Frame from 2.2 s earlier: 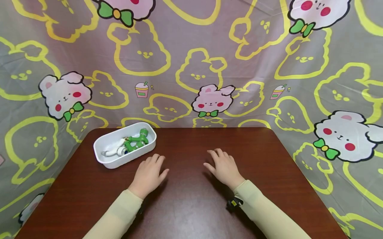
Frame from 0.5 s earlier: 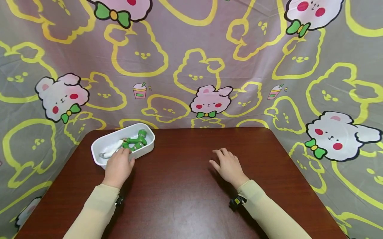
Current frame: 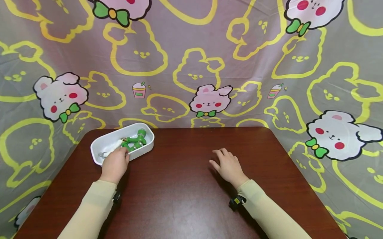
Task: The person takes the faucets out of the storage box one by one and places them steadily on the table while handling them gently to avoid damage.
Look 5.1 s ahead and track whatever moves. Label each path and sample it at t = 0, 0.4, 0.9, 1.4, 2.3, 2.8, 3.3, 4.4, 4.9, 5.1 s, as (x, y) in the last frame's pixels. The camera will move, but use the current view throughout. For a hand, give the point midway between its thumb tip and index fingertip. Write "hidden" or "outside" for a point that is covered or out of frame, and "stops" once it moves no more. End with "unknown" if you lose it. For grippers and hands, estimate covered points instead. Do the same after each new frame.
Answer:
white plastic storage box: (122, 145) (122, 145) (123, 145) (123, 145) (125, 145) (127, 146) (131, 145) (141, 145) (145, 145) (147, 145)
left hand: (127, 154) (128, 154) (129, 154) (129, 153) (133, 153) (135, 153) (138, 154) (148, 156) (151, 157) (152, 157)
right hand: (211, 157) (210, 157) (210, 157) (209, 157) (209, 157) (209, 157) (209, 156) (208, 150) unknown

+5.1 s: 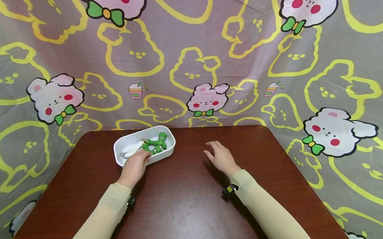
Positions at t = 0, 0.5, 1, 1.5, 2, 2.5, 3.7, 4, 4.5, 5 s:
white plastic storage box: (145, 146) (149, 146) (153, 146) (154, 146) (158, 146) (161, 148) (162, 149) stops
left hand: (150, 158) (154, 158) (156, 159) (158, 159) (161, 160) (164, 161) (165, 164) (162, 162) (145, 151) (135, 150)
right hand: (205, 148) (204, 145) (199, 143) (195, 142) (192, 142) (190, 145) stops

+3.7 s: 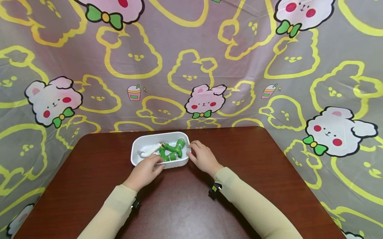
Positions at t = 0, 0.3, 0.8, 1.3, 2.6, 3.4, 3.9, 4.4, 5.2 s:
white plastic storage box: (160, 150) (161, 150) (161, 151) (161, 152) (162, 152) (165, 151) (168, 151) (172, 150) (177, 151)
left hand: (164, 165) (161, 163) (144, 153) (133, 152) (133, 153) (137, 151) (140, 151) (144, 152) (148, 151)
right hand: (187, 150) (187, 151) (187, 150) (188, 148) (189, 147) (192, 148) (195, 147) (199, 147) (204, 147)

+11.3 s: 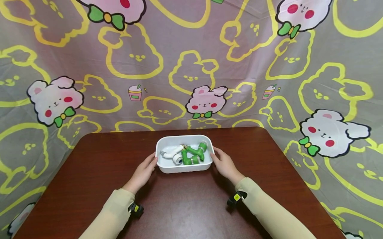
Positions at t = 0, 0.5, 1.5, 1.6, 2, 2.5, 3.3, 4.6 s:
white plastic storage box: (184, 154) (184, 155) (185, 158) (185, 158) (185, 160) (185, 160) stops
left hand: (155, 155) (155, 156) (155, 160) (155, 160) (155, 161) (155, 163) stops
right hand: (212, 150) (212, 152) (213, 156) (213, 156) (213, 157) (213, 158) stops

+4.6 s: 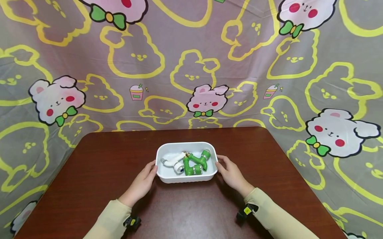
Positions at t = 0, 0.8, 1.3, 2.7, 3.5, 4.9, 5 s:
left hand: (156, 164) (156, 164) (155, 165) (164, 159) (164, 162) stops
right hand: (215, 160) (215, 160) (216, 158) (215, 145) (210, 143) (184, 152) (183, 154)

